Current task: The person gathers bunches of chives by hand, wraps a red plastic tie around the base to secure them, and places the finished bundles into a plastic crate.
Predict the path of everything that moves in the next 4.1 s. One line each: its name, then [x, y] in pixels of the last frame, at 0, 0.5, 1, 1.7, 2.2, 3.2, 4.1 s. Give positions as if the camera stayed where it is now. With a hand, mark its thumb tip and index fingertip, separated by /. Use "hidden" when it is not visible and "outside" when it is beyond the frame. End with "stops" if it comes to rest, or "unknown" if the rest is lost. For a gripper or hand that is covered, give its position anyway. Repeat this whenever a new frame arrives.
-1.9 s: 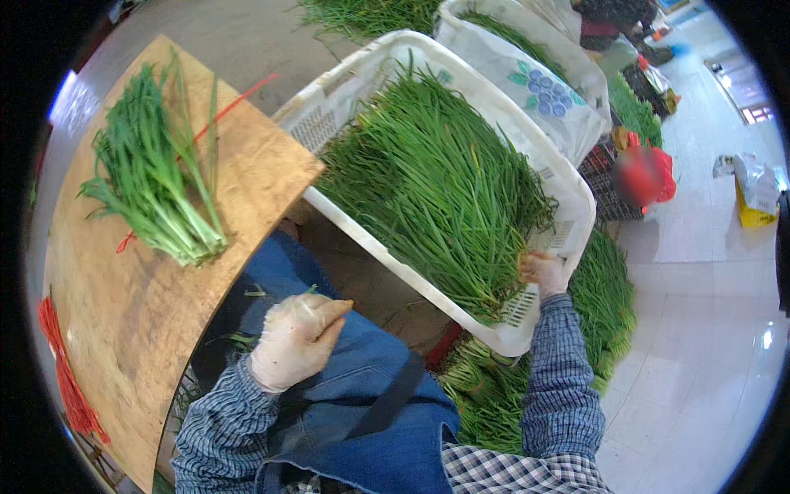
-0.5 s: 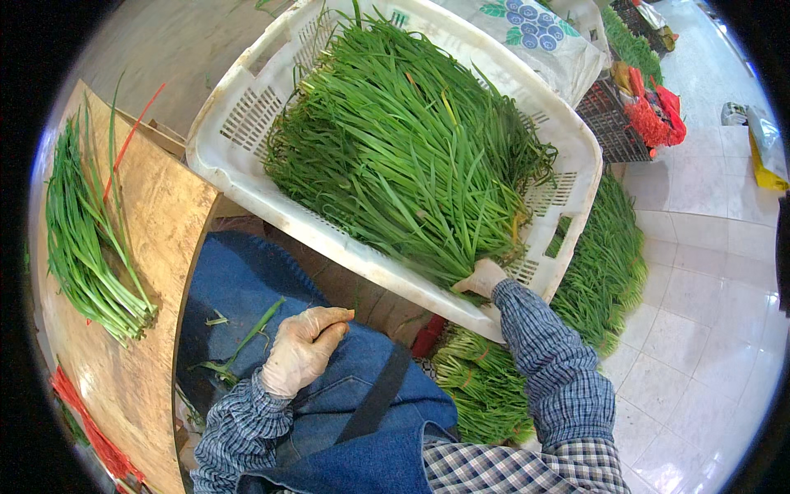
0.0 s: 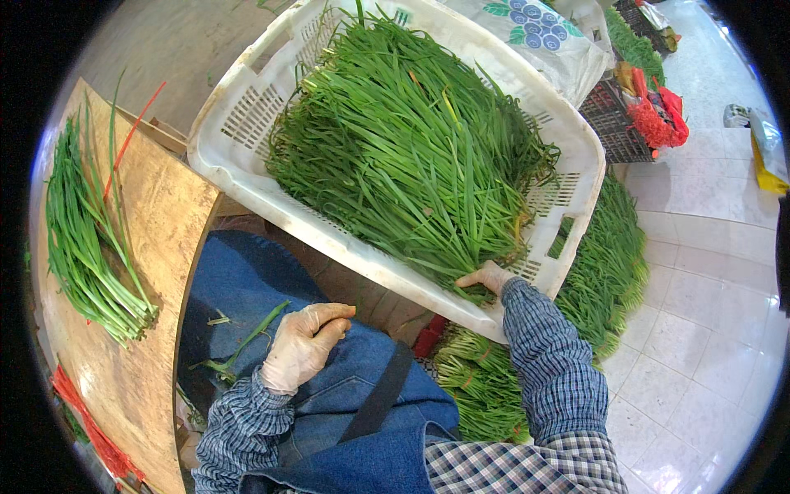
bunch of green chives: [438, 222] [435, 226] [406, 233] [287, 229] hidden [180, 436] hidden
left hand: [343, 325]/[349, 313] [342, 321]/[350, 310] [415, 265]/[434, 294] outside/[294, 326] unknown
right hand: [459, 285]/[462, 275] [460, 292]/[461, 277] [466, 268]/[452, 262] [312, 472]/[388, 375] unknown

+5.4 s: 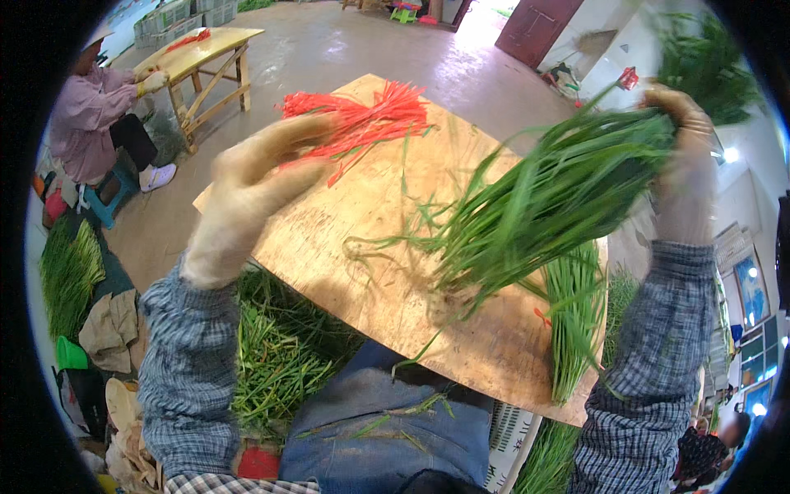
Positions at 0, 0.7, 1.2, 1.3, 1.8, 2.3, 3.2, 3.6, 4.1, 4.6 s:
bunch of green chives: [574, 185] [507, 194] [520, 206] [522, 202] [496, 198] [513, 195] [539, 207] [568, 224] [616, 247] [573, 276]
left hand: [320, 169]/[328, 123] [293, 321]/[302, 310] [288, 404]/[290, 377] [262, 379]/[269, 358] [264, 357]/[264, 340] [369, 277]/[365, 219] [429, 263]/[439, 234] [361, 338]/[363, 328] [330, 372]/[328, 315] [419, 285]/[431, 269]
right hand: [655, 85]/[651, 92] [653, 94]/[639, 90] [606, 130]/[600, 120] [599, 125]/[597, 117] [562, 89]/[564, 92] [575, 109]/[569, 118] [611, 143]/[606, 149] [662, 126]/[656, 135] [731, 124]/[733, 157] [710, 133]/[692, 117]

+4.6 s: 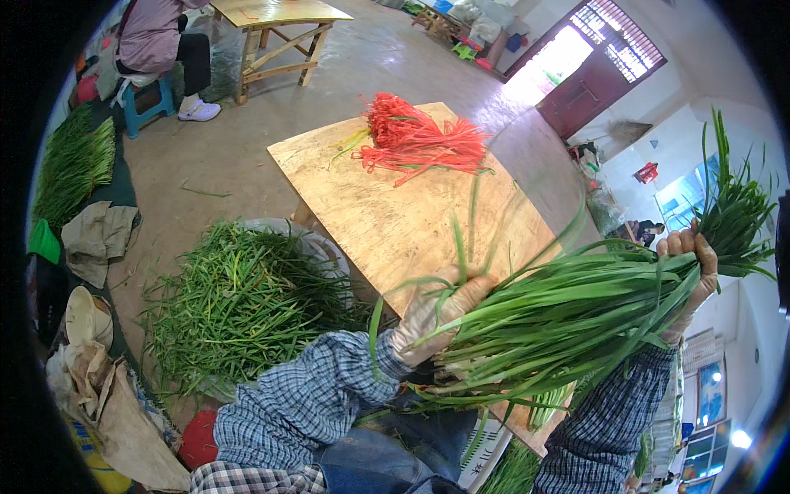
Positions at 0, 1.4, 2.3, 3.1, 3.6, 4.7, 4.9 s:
bunch of green chives: [586, 311] [566, 348] [564, 344] [574, 356] [477, 335] [506, 311] [505, 312]
left hand: [486, 287]/[489, 280] [428, 333]/[432, 324] [384, 368]/[372, 365] [376, 360]/[388, 316] [391, 328]/[413, 331] [431, 325]/[456, 305] [432, 324]/[453, 306]
right hand: [700, 235]/[691, 223] [687, 289]/[680, 266] [698, 312]/[694, 292] [709, 320]/[703, 307] [577, 275]/[568, 274] [572, 278]/[570, 280] [571, 278]/[569, 281]

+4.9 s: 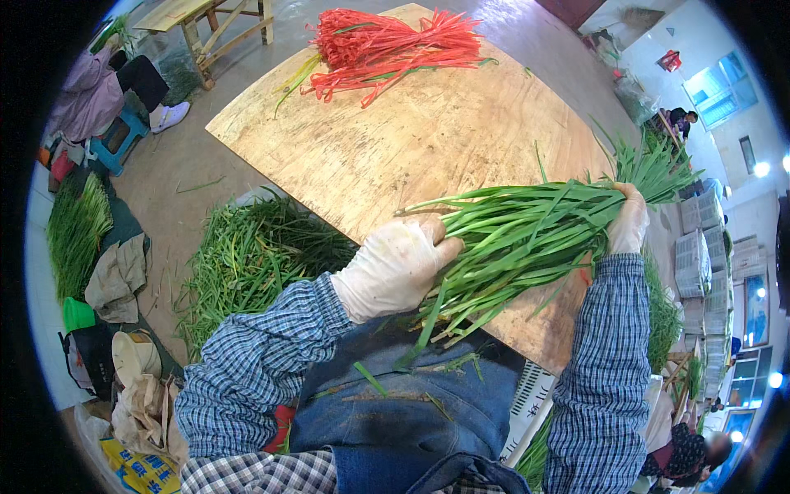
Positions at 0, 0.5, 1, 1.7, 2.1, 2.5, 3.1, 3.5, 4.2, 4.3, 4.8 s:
bunch of green chives: [543, 230] [543, 229] [542, 226] [543, 220] [535, 217] [543, 219] [537, 224] [535, 223] [526, 220] [519, 219] [511, 205]
left hand: [441, 271]/[463, 243] [444, 267]/[464, 238] [440, 268]/[457, 250] [412, 277]/[410, 270] [237, 325]/[244, 315] [431, 262]/[459, 232] [254, 328]/[268, 307] [370, 302]/[375, 279] [411, 247]/[413, 231] [351, 265]/[355, 253] [435, 311]/[481, 281]
right hand: [619, 180]/[616, 183] [621, 178]/[618, 181] [619, 173]/[617, 175] [630, 164]/[622, 168] [617, 160]/[614, 163] [629, 162]/[619, 165] [623, 169]/[617, 170] [627, 166]/[613, 167] [613, 155]/[605, 157] [611, 155]/[603, 159] [591, 148]/[589, 155]

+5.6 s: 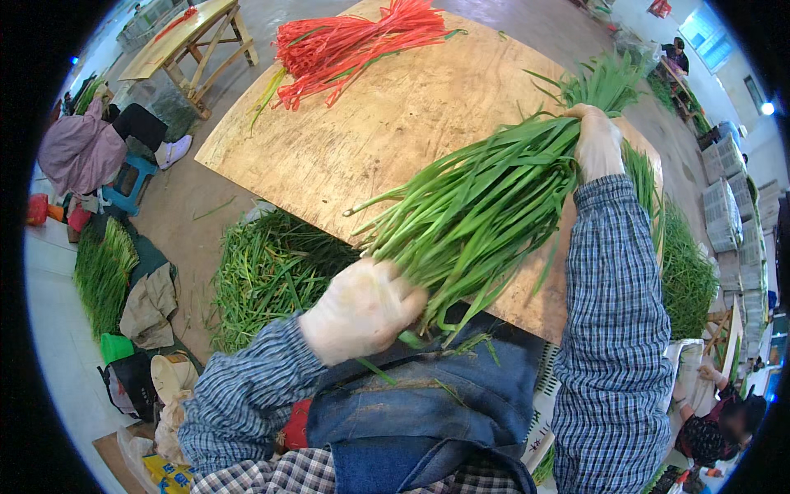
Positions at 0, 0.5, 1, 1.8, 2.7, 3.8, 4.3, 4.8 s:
bunch of green chives: [494, 195] [509, 197] [512, 198] [510, 198] [501, 191] [477, 177] [482, 180] [493, 188]
left hand: [393, 319]/[402, 301] [335, 333]/[335, 302] [380, 322]/[373, 313] [349, 300]/[353, 292] [336, 340]/[353, 314] [410, 296]/[420, 277] [397, 316]/[397, 303] [355, 337]/[373, 312]
right hand: [566, 108]/[568, 114] [582, 110]/[580, 116] [581, 111]/[583, 115] [587, 119]/[588, 123] [568, 115]/[565, 107] [557, 111]/[550, 103] [553, 97]/[554, 101] [586, 133]/[579, 120]

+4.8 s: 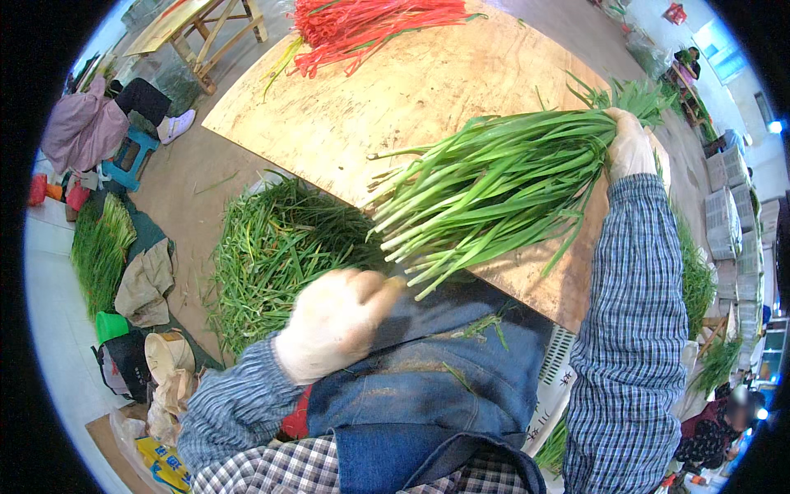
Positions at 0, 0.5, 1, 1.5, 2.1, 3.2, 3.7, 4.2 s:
bunch of green chives: [518, 170] [527, 164] [507, 180] [516, 179] [507, 188] [486, 195] [498, 197] [485, 199]
left hand: [373, 311]/[396, 284] [415, 268]/[417, 242] [404, 266]/[409, 249] [394, 267]/[399, 254] [408, 266]/[419, 257] [367, 284]/[366, 268] [388, 286]/[383, 258] [321, 239]/[326, 255]
right hand: [614, 125]/[608, 112] [627, 123]/[609, 120] [621, 138]/[603, 130] [623, 147]/[604, 141] [611, 153]/[595, 148] [597, 174]/[594, 152] [598, 164]/[595, 152] [590, 158]/[581, 154]

